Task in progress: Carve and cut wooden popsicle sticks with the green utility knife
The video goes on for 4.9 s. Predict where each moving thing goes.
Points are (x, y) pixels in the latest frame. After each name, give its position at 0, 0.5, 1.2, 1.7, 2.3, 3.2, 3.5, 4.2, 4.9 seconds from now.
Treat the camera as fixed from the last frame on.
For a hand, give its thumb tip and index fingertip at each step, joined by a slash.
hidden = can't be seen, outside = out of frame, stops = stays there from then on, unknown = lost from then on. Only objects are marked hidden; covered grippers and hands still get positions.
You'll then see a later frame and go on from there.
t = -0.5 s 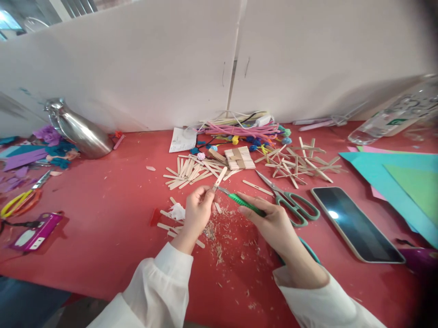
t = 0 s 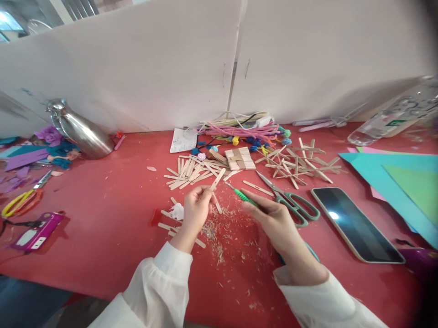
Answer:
green utility knife: (245, 198) (239, 199) (268, 191) (263, 194) (267, 192) (240, 204) (242, 202) (239, 205) (248, 201)
wooden popsicle stick: (216, 181) (217, 180) (239, 204) (237, 206) (239, 209) (224, 180) stops
left hand: (212, 188)/(214, 194) (212, 187)/(214, 193) (234, 207)/(230, 216) (229, 209)/(231, 218) (234, 209)/(238, 223) (217, 188)/(218, 198) (216, 188)/(220, 195) (216, 187)/(217, 200) (215, 187)/(216, 200)
right hand: (244, 202)/(239, 191) (244, 205)/(240, 192) (250, 198)/(252, 205) (246, 203)/(247, 207) (249, 200)/(252, 209) (237, 208)/(249, 222) (240, 207)/(251, 221) (239, 209)/(251, 223) (245, 204)/(257, 220)

